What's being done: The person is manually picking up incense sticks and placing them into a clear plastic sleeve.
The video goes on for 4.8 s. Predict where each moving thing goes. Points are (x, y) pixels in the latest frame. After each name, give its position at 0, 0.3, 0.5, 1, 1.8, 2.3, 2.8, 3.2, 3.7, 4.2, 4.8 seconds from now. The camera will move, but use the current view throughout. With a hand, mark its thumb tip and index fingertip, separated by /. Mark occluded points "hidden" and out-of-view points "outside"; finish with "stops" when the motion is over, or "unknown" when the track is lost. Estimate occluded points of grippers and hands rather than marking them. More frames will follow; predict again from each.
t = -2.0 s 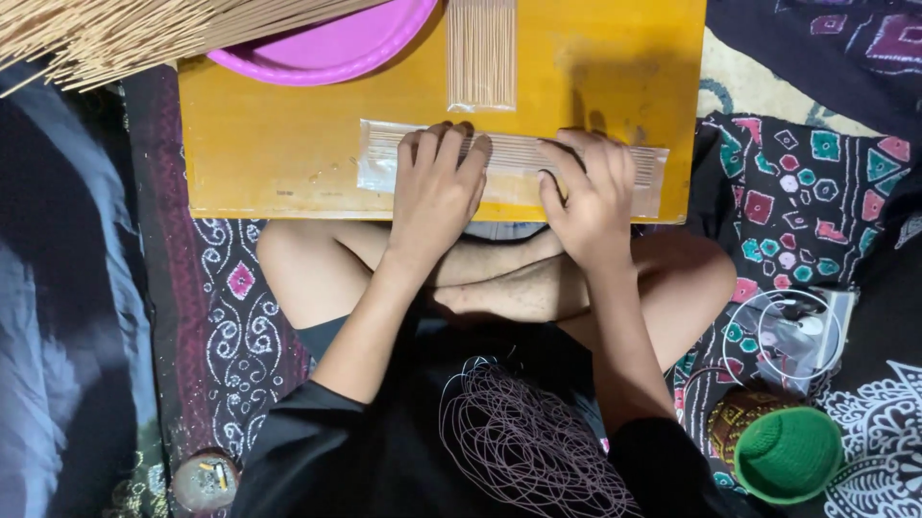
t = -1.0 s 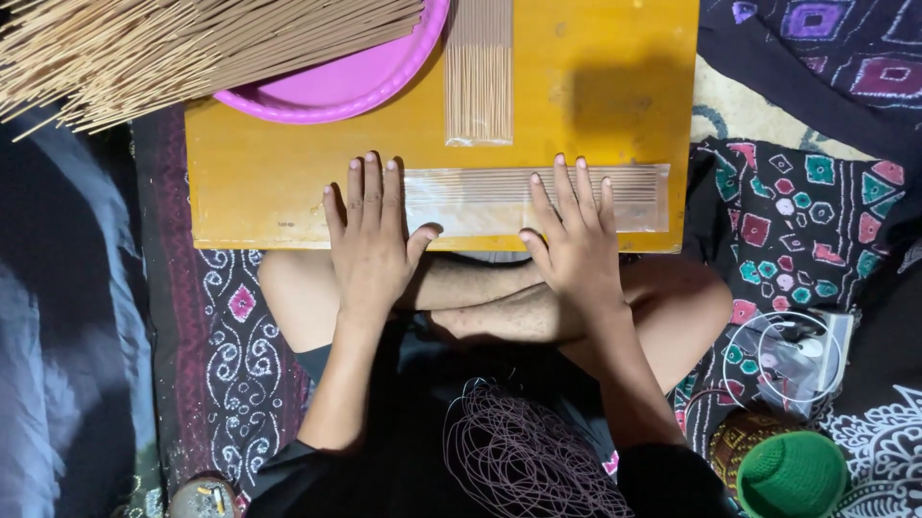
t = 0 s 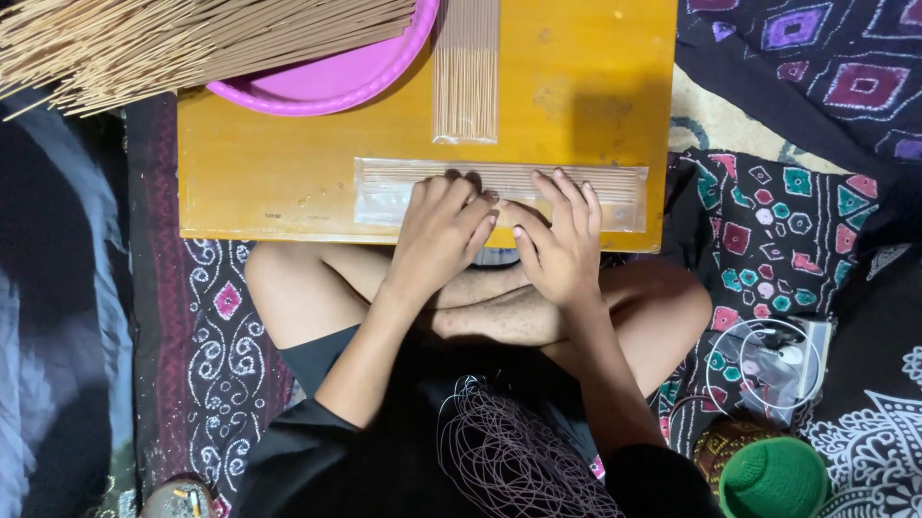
clear plastic sleeve of incense sticks: (501, 196) (503, 197) (503, 197) (498, 192) (516, 154) stops
thin tan incense stick: hidden hidden hidden hidden hidden (293, 22) (318, 53) (427, 156) (453, 174) (443, 174) (450, 178)
left hand: (498, 219)/(495, 201) (498, 216)/(491, 204) (499, 217)/(492, 203) (501, 210)/(494, 205) (243, 21)/outside (234, 37)/(223, 23) (255, 72)/(246, 54) (403, 155)/(390, 155) (479, 170)/(470, 171) (483, 174)/(471, 173) (475, 177)/(471, 168)
right hand: (515, 226)/(501, 204) (540, 241)/(538, 211) (571, 229)/(571, 205) (576, 209)/(577, 194) (362, 33)/(335, 2) (329, 24)/(318, 10) (344, 44)/(334, 40) (455, 154)/(449, 148) (511, 180)/(499, 171) (519, 179)/(510, 171) (526, 176)/(515, 171)

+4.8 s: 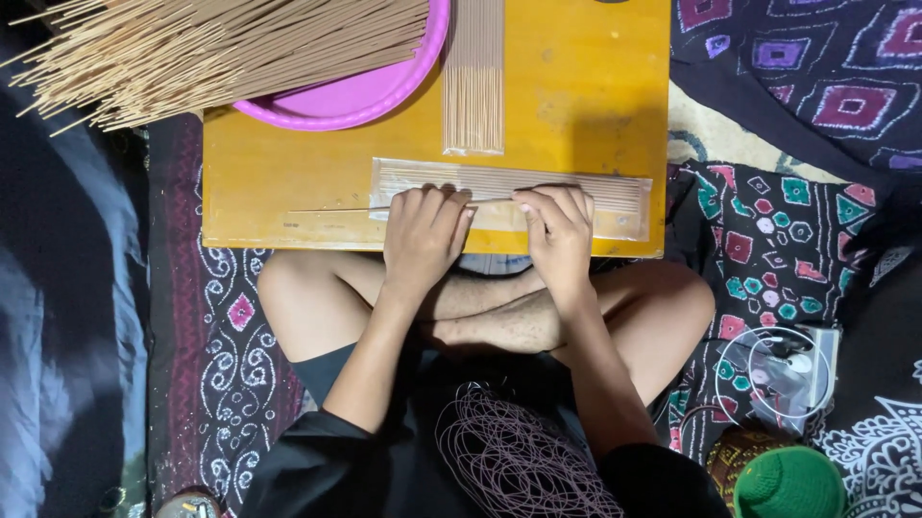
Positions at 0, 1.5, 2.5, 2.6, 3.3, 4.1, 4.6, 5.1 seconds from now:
thin tan incense stick: (449, 203) (496, 202) (492, 202) (500, 202) (479, 200) (446, 202) (418, 195) (415, 201)
right hand: (527, 201)/(515, 196) (497, 208)/(494, 200) (506, 206)/(498, 196) (506, 205)/(498, 199) (513, 202)/(500, 195) (516, 206)/(507, 196) (517, 205)/(502, 194) (507, 210)/(504, 198)

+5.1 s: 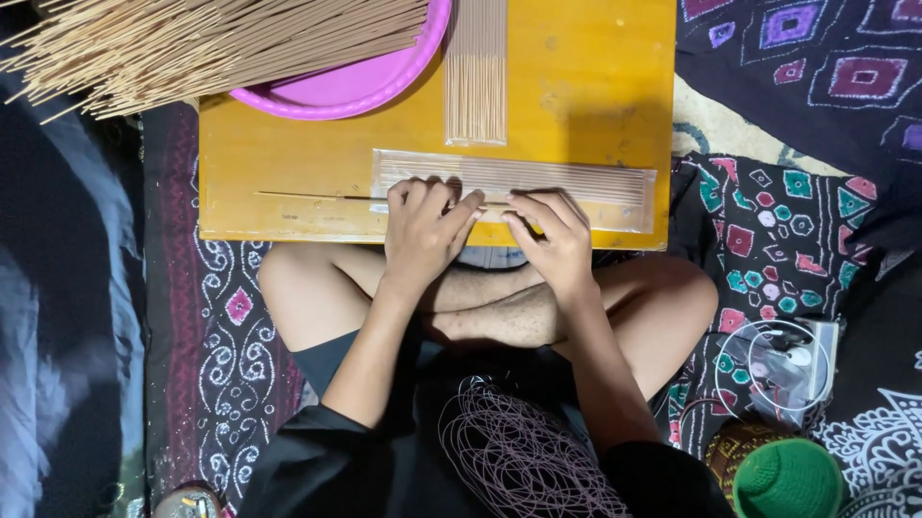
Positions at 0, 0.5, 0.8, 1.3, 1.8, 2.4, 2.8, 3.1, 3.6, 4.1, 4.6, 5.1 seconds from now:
clear plastic sleeve of incense sticks: (513, 190) (515, 194) (518, 196) (556, 201) stops
thin tan incense stick: (415, 200) (295, 182) (250, 206) (237, 198) (283, 197) (343, 196) (365, 198) (386, 198) (416, 201) (428, 202) (464, 201) (496, 198)
left hand: (483, 203)/(480, 196) (441, 189)/(417, 196) (370, 178)/(374, 181) (383, 187)/(375, 189) (404, 200)/(406, 197) (384, 192)/(381, 200) (349, 203)/(343, 189) (368, 194)/(366, 202) (381, 199)/(376, 199) (347, 203)/(339, 205) (357, 197)/(348, 184) (381, 188)/(368, 194)
right hand: (508, 210)/(506, 197) (513, 204)/(504, 196) (513, 206)/(505, 172) (552, 213)/(544, 172) (549, 212)/(539, 174) (534, 220)/(535, 172) stops

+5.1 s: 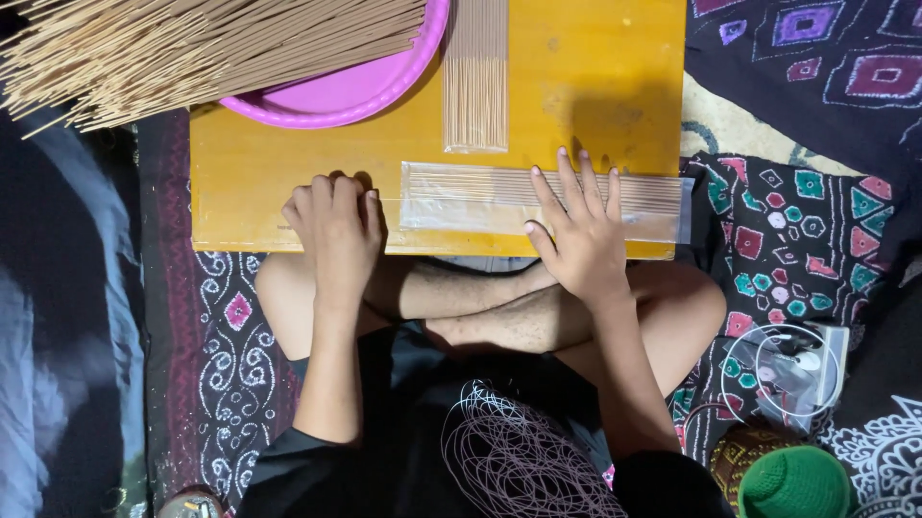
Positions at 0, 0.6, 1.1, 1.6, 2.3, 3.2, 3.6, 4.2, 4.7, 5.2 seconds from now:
thin tan incense stick: (493, 200) (518, 199) hidden hidden hidden hidden hidden hidden hidden hidden
left hand: (377, 191)/(364, 197) (368, 189)/(366, 184) (400, 192)/(370, 176) (405, 197)/(372, 176) (417, 182)/(394, 171) (407, 167)/(396, 173) stops
right hand: (526, 222)/(530, 173) (529, 223)/(531, 174) (525, 223)/(531, 172) (526, 224)/(529, 173) (525, 223)/(530, 173) (525, 224)/(530, 172) (526, 225)/(531, 174) (528, 226)/(531, 176) (528, 227)/(531, 177) (529, 231)/(527, 217)

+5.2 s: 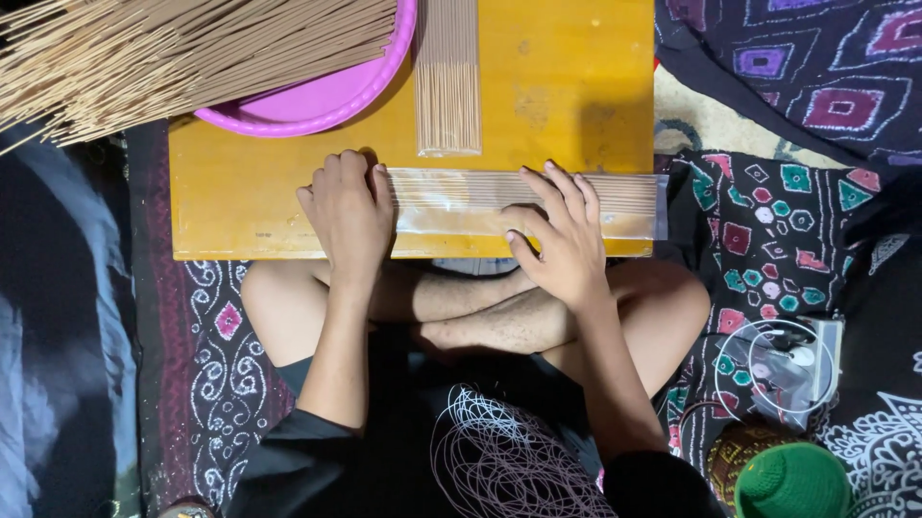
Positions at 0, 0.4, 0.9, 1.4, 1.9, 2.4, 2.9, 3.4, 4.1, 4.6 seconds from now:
clear plastic sleeve of incense sticks: (523, 203) (524, 202) (525, 200) (448, 203) (435, 208) (442, 201) (447, 202) (451, 206) (439, 203) (447, 206)
left hand: (382, 167)/(370, 177) (381, 165)/(371, 175) (494, 200)/(501, 162) (412, 215)/(411, 175) (454, 217)/(449, 180) (458, 190)/(448, 149) (467, 177)/(449, 130) (470, 187)/(461, 166) (474, 203)/(473, 176) (475, 211)/(473, 180)
right hand: (506, 230)/(503, 216) (508, 227)/(500, 212) (511, 226)/(503, 210) (519, 232)/(507, 207) (502, 258)/(495, 223) (501, 203)/(496, 189) (467, 128)/(469, 90) (528, 207)/(514, 185) (522, 213)/(520, 179) (527, 216)/(530, 172)

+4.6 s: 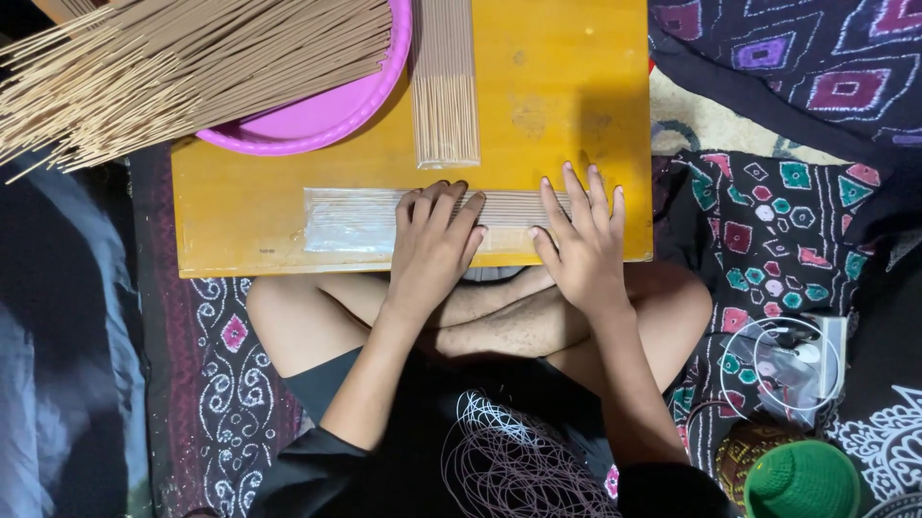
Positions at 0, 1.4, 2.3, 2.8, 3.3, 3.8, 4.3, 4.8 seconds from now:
clear plastic sleeve of incense sticks: (455, 222) (449, 221) (444, 222) (444, 224) (435, 221) (421, 218) (412, 200) (394, 200)
left hand: (484, 226)/(481, 195) (482, 240)/(478, 226) (457, 246)/(432, 219) (487, 254)/(468, 221) (417, 248)/(393, 222) (357, 215)/(353, 218) (306, 171)/(306, 171) (158, 119)/(138, 94)
right hand: (536, 230)/(539, 185) (548, 231)/(541, 225) (505, 255)/(507, 222) (531, 252)/(531, 229) (542, 243)/(543, 230) (542, 225)/(532, 216) (394, 183)/(379, 183) (267, 105)/(237, 80)

